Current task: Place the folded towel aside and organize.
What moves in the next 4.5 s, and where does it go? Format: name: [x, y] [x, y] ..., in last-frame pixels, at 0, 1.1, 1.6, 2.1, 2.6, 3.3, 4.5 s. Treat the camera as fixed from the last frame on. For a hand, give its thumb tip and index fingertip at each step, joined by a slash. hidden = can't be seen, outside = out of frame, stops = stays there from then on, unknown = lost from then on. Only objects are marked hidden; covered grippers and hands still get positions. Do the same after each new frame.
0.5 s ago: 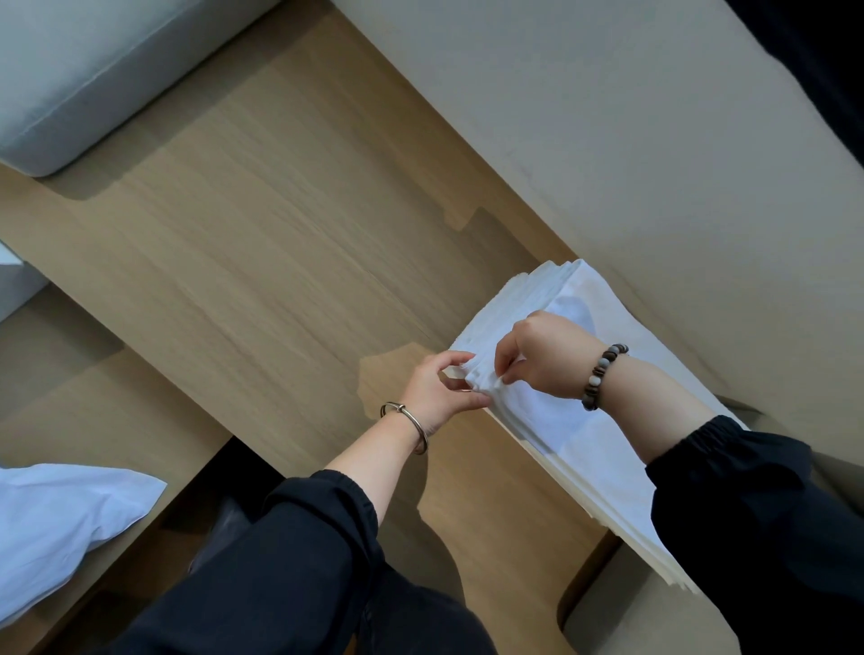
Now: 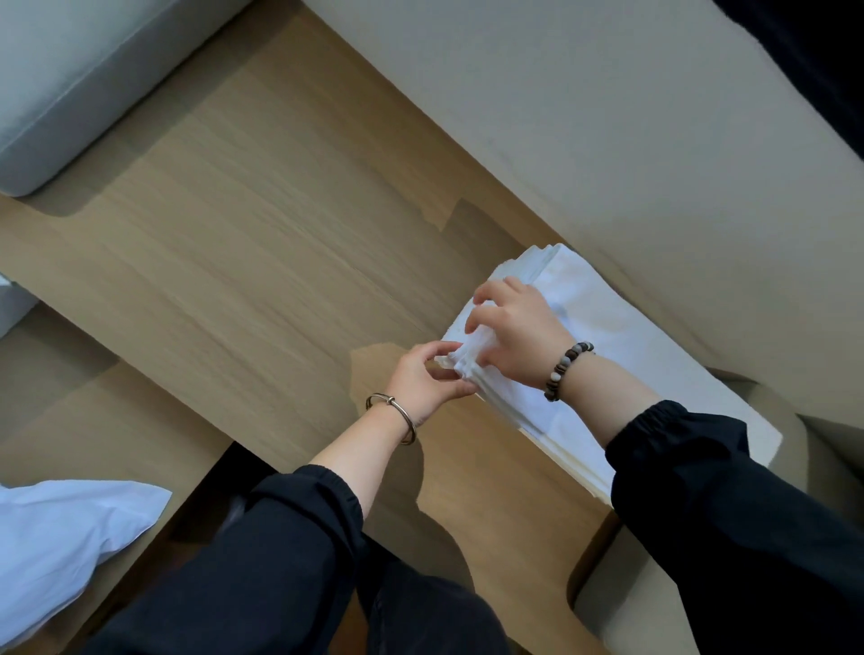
folded white towel: [607, 362] [631, 405] [628, 407] [620, 409] [616, 410] [635, 407] [635, 407]
left hand: [474, 389]/[462, 344] [494, 401]/[507, 402] [475, 390]/[486, 395] [450, 402]/[481, 398] [473, 417]/[481, 398] [604, 355]/[627, 314] [563, 354]/[587, 313]
right hand: [481, 354]/[474, 333] [588, 487]/[581, 474] [601, 497]/[595, 481] [657, 554]/[650, 542] [679, 546]/[690, 547] [678, 425]/[718, 412] [625, 398]/[658, 374]

